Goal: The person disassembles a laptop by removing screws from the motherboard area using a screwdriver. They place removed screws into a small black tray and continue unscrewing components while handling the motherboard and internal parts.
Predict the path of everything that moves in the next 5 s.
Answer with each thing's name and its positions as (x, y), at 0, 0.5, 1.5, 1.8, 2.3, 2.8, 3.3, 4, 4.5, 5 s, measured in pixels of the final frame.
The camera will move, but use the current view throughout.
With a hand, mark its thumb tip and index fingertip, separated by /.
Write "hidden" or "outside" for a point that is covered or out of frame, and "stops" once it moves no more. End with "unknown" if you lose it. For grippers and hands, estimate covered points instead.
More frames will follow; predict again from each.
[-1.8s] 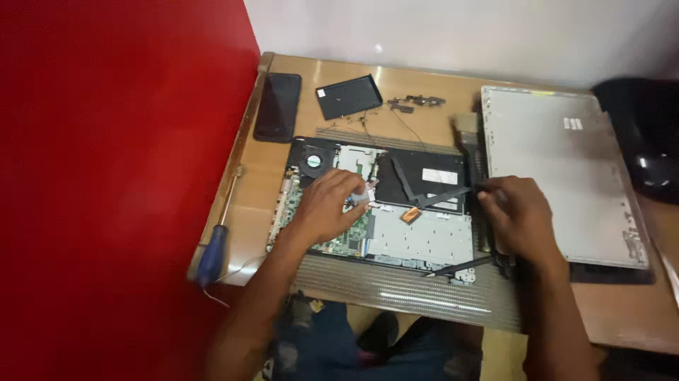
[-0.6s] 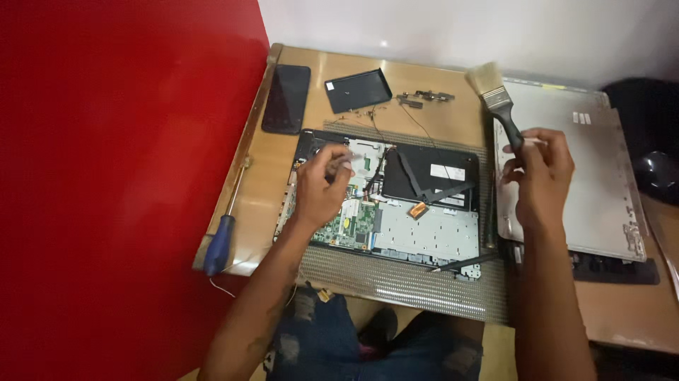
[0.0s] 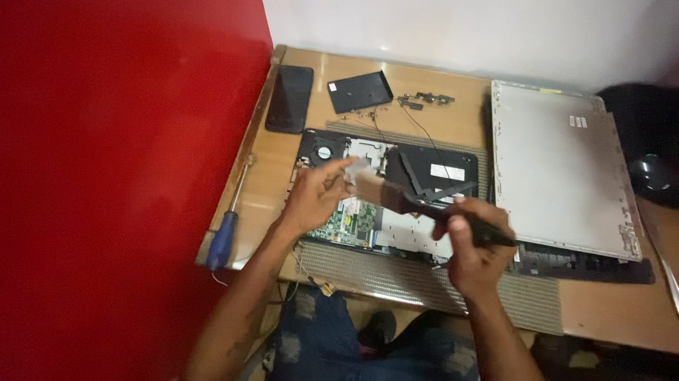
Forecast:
paintbrush with dark handle: (424, 210) (449, 188) (429, 197) (454, 187) (463, 179) (444, 193) (491, 154) (482, 165) stops
small silver heatsink: (358, 168) (353, 173) (352, 182) (354, 193) (361, 188) (362, 184) (349, 171) (325, 166) (328, 169) (331, 170)
left hand: (342, 179)/(358, 159) (339, 178)/(353, 162) (343, 187)/(350, 176) (348, 187)/(356, 185) (347, 189)/(358, 188) (345, 188)/(348, 189) (332, 178)/(337, 173) (311, 172)/(314, 171) (313, 171)/(316, 172) (317, 172)/(320, 172)
right hand: (452, 216)/(458, 204) (473, 201)/(473, 195) (445, 204)/(444, 203) (485, 198)/(481, 198) (493, 184)/(492, 183) (468, 198)/(469, 197) (495, 168)/(493, 157) (508, 202)/(493, 192) (498, 251)/(484, 231) (503, 252)/(486, 233)

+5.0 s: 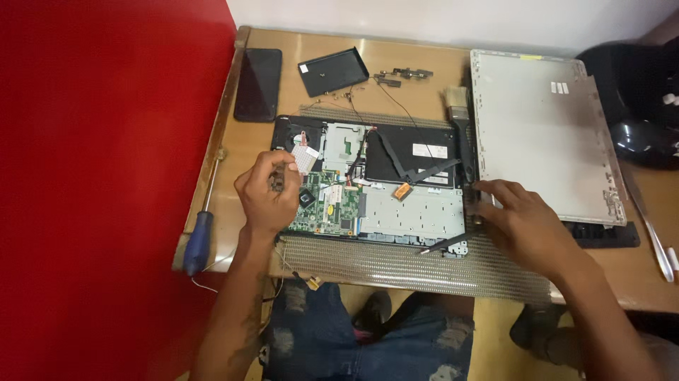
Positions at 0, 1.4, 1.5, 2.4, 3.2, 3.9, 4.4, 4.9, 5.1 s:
small silver heatsink: (304, 159) (286, 195) (284, 194) (303, 200) stops
left hand: (289, 162)/(293, 161) (285, 212)/(292, 201) (281, 210)/(289, 199) (295, 213)/(297, 199) stops
right hand: (488, 227)/(470, 210) (525, 254)/(523, 249) (525, 254)/(523, 250) (521, 254)/(520, 249) (519, 252)/(518, 248) (512, 249)/(508, 248) (316, 191)/(314, 191) (312, 204)/(310, 192) (312, 204)/(315, 193)

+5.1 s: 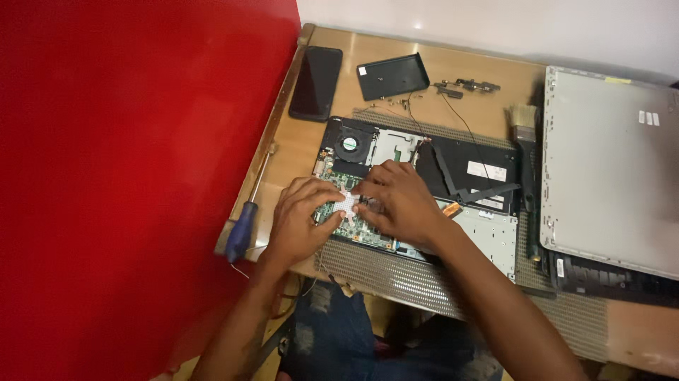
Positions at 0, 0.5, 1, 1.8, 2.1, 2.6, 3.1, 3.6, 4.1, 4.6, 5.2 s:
small silver heatsink: (347, 204) (347, 204) (346, 203) (346, 207) (348, 207) (335, 191) (333, 192) (346, 198) stops
left hand: (341, 214)/(345, 201) (340, 213)/(344, 196) (332, 215)/(343, 193) (349, 219)/(345, 198) (353, 217)/(348, 197) (323, 194)/(329, 184) (328, 198)/(334, 185) (350, 211)/(346, 201) (330, 217)/(338, 194) (340, 211)/(339, 199) (343, 212)/(338, 204)
right hand: (355, 211)/(359, 200) (357, 212)/(357, 196) (361, 212)/(355, 194) (360, 199)/(361, 196) (363, 200)/(361, 196) (362, 199)/(361, 195) (363, 198)/(356, 194) (364, 197)/(361, 196) (359, 205)/(357, 197) stops

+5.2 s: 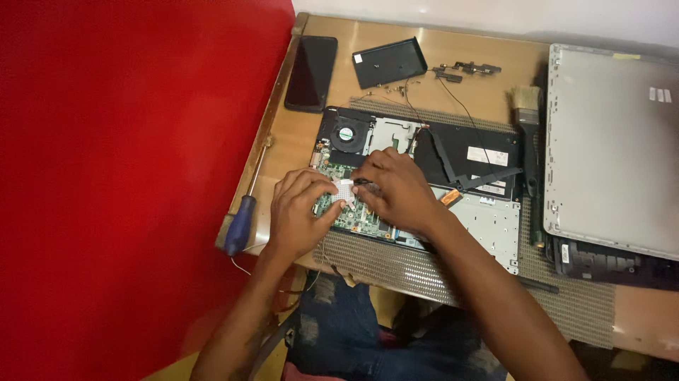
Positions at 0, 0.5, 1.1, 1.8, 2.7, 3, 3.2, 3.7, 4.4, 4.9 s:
blue-handled screwdriver: (249, 196) (249, 196) (249, 196) (249, 196) (294, 227) (402, 248) (509, 161) (471, 95) (505, 89) (475, 147)
left hand: (341, 203)/(336, 195) (341, 201)/(335, 192) (325, 197)/(324, 198) (327, 260)/(324, 251) (278, 273)/(275, 249) (365, 318)/(370, 276) (280, 190)/(270, 196) (267, 178)/(266, 173) (269, 177)/(266, 170) (350, 184)/(344, 157)
right hand: (356, 191)/(354, 182) (356, 193)/(353, 181) (369, 177)/(368, 170) (483, 165)/(481, 167) (414, 281)/(407, 257) (397, 249)/(409, 248) (488, 157)/(489, 151) (456, 89)/(451, 91) (505, 73)/(482, 83) (496, 133)/(457, 145)

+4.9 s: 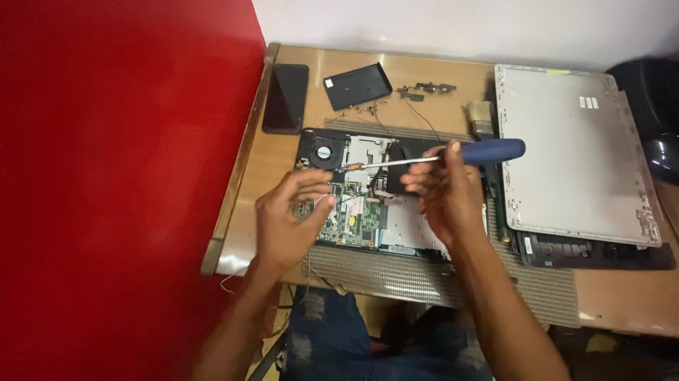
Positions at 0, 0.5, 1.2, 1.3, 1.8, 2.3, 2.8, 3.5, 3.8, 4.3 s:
blue-handled screwdriver: (440, 158) (428, 176) (433, 236) (434, 235) (432, 229) (431, 229) (426, 230) (427, 228) (430, 223) (443, 209)
left hand: (332, 199)/(325, 175) (326, 191)/(329, 188) (324, 219)/(331, 220) (326, 222)/(334, 221) (331, 224)/(339, 222) (331, 226)/(339, 229) (331, 227)/(340, 230) (323, 227)/(335, 218) (316, 221)/(325, 215) (312, 224)/(328, 217)
right hand: (457, 144)/(425, 157) (439, 162)/(411, 175) (437, 231)/(418, 229) (437, 231)/(418, 228) (432, 225)/(416, 226) (430, 223)/(415, 225) (422, 225)/(407, 227) (428, 223)/(411, 225) (425, 214)/(411, 220) (440, 200)/(423, 203)

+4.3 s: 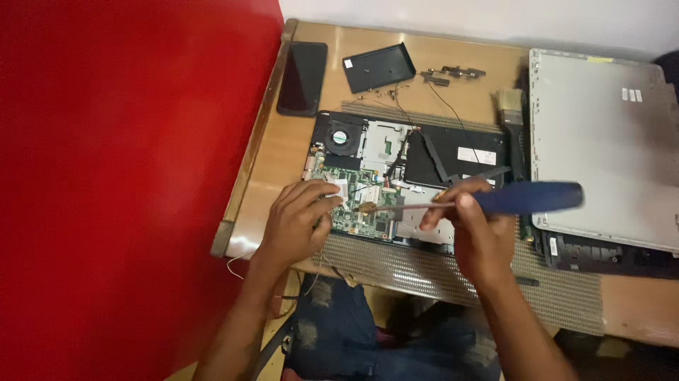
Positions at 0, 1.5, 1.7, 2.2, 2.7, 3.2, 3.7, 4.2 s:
blue-handled screwdriver: (467, 203) (455, 195) (455, 195) (455, 195) (456, 196) (455, 197) (449, 198) (446, 198)
right hand: (464, 194)/(445, 196) (451, 188)/(435, 193) (455, 188)/(439, 191) (455, 187)/(438, 192) (455, 189)/(439, 194) (452, 189)/(437, 194) (447, 191)/(432, 197) (441, 191)/(430, 196)

